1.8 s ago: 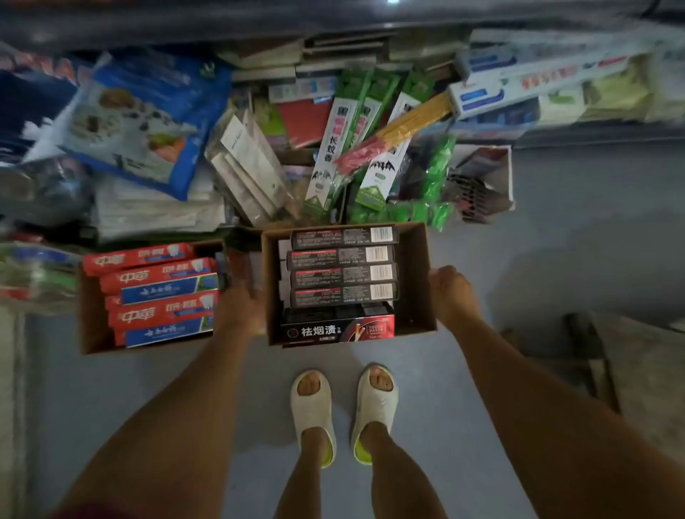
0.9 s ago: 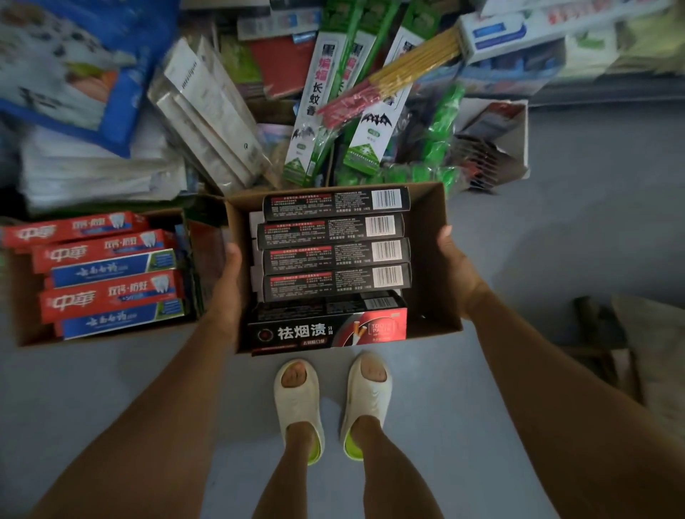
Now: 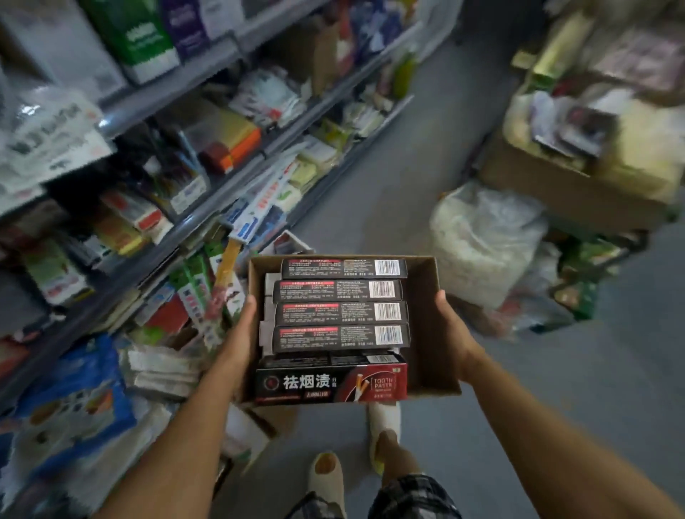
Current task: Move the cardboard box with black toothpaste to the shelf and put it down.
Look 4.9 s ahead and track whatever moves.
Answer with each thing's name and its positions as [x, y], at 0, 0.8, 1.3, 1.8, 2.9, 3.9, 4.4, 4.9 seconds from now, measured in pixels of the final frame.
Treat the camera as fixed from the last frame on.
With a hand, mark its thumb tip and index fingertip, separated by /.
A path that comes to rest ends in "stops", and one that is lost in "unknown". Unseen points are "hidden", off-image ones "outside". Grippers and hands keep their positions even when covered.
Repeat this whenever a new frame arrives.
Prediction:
cardboard box of black toothpaste: [346, 329] outside outside outside hidden outside outside outside
left hand: [259, 295]/[279, 301] outside/[669, 427] outside outside unknown
right hand: [437, 288]/[400, 307] outside outside unknown

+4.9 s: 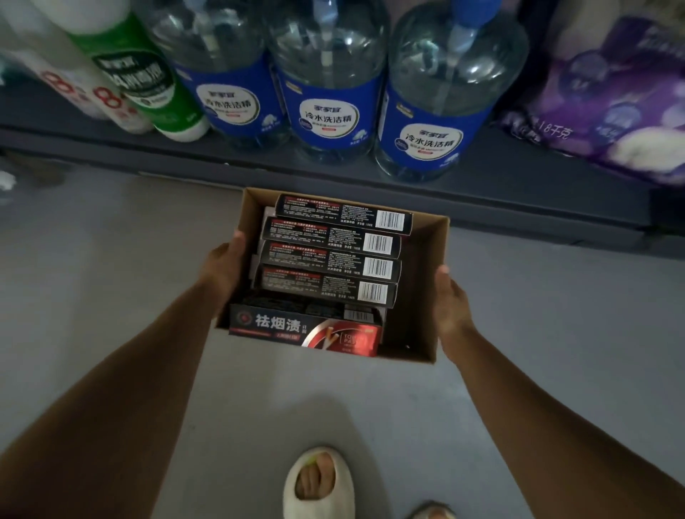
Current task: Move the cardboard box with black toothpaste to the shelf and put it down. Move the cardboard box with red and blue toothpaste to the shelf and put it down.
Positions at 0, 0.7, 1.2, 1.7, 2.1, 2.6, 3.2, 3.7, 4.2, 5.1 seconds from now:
cardboard box of black toothpaste: [337, 275] [312, 277] stops

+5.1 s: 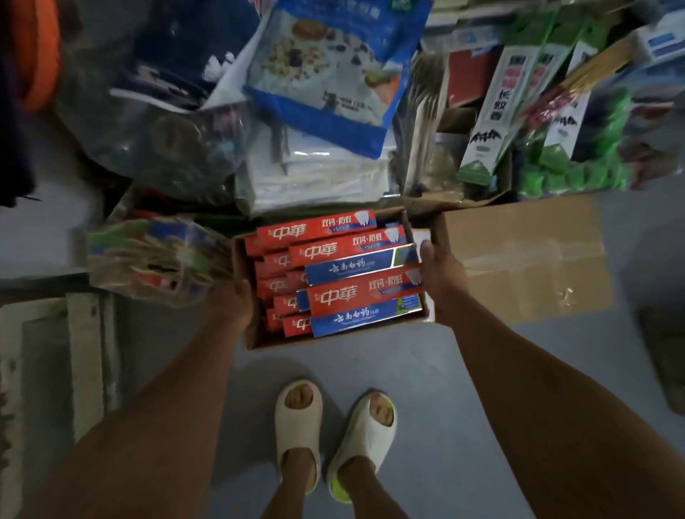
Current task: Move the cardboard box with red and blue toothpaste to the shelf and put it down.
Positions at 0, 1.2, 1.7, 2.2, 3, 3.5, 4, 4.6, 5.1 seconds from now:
cardboard box of red and blue toothpaste: [330, 276] [342, 296] [482, 304] outside hidden hidden hidden hidden hidden
left hand: [241, 280]/[238, 297] [263, 240]/[303, 259] [422, 89]/[472, 173] unknown
right hand: [420, 240]/[421, 253] [452, 267]/[414, 274] outside/[650, 313] unknown

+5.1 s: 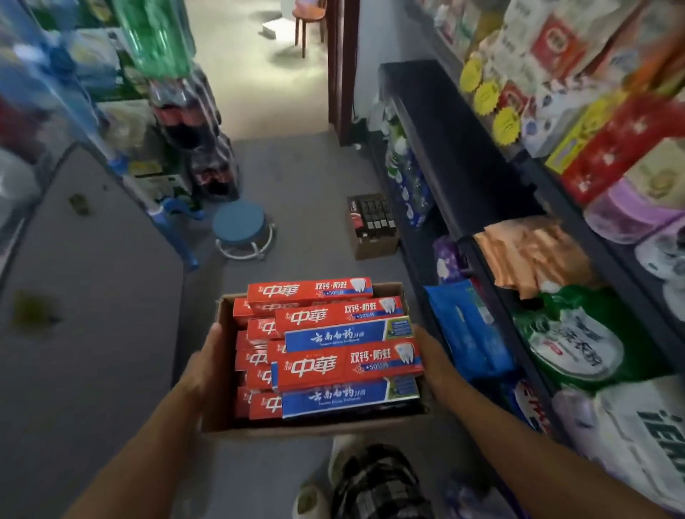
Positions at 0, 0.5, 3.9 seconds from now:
cardboard box of red and blue toothpaste: [316, 358] [307, 187] [356, 169]
left hand: [226, 320]/[262, 340] [244, 158]/[267, 186] [357, 152]/[354, 156]
right hand: [404, 327]/[391, 340] [367, 155]/[356, 167] [365, 183]/[363, 183]

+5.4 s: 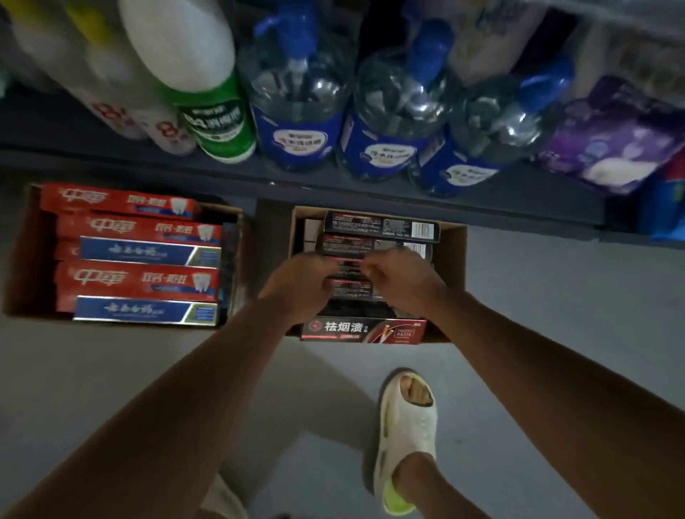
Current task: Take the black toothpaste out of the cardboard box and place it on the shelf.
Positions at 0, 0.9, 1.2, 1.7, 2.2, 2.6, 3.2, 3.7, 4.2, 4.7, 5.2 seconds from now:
black and red toothpaste carton: [363, 326] [363, 326] [363, 326] [363, 326] [365, 332] [425, 288] [426, 250] [422, 255] [448, 250] [548, 392] hidden
black and red toothpaste carton: [359, 290] [359, 290] [359, 290] [359, 290] [359, 290] [359, 290] [359, 290] [374, 293] [393, 295] [343, 398] outside
left hand: [332, 275]/[337, 276] [350, 266]/[359, 256] [348, 281]/[357, 270] [354, 308]/[364, 297] [338, 302]/[349, 290] [350, 298]/[359, 287] [358, 299]/[375, 272] [358, 301]/[371, 279] [381, 300]/[390, 266] [326, 424]/[337, 342] unknown
right hand: [368, 266]/[366, 278] [371, 274]/[368, 273] [377, 305]/[378, 301] [388, 338]/[387, 311] [395, 335]/[395, 312] [459, 302]/[473, 281] [450, 273]/[471, 249] [447, 273]/[467, 250] [481, 269]/[509, 235] [602, 364]/outside unknown

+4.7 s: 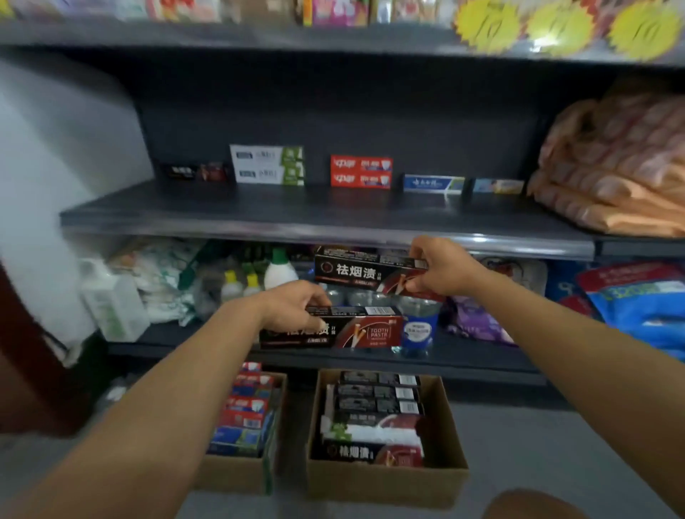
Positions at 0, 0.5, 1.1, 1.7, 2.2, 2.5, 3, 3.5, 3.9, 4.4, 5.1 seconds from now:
black and red toothpaste carton: [372, 272] [290, 222] [215, 175] [177, 171] [172, 173] [169, 168] [174, 168] [171, 164] [175, 159] stops
black and red toothpaste carton: [333, 329] [239, 262] [162, 193] [144, 188] [141, 188] [141, 187] [143, 186] [152, 184] [171, 183] [185, 176] [190, 175]
left hand: [325, 324]/[329, 304] [227, 256]/[240, 239] [148, 188]/[160, 177] [129, 184]/[142, 178] [127, 184]/[139, 178] [129, 181]/[140, 175] [132, 180]/[143, 175] [141, 181]/[151, 174] [156, 178]/[166, 171] [170, 170]/[178, 158] [175, 169]/[179, 157]
right hand: [406, 286]/[412, 260] [329, 234]/[335, 211] [243, 188]/[249, 172] [206, 185]/[210, 172] [202, 177]/[203, 169] [203, 174]/[201, 167] [206, 169]/[208, 165] [207, 168]/[207, 162] [224, 170]/[223, 167] [230, 171]/[229, 169] [229, 172]/[227, 173]

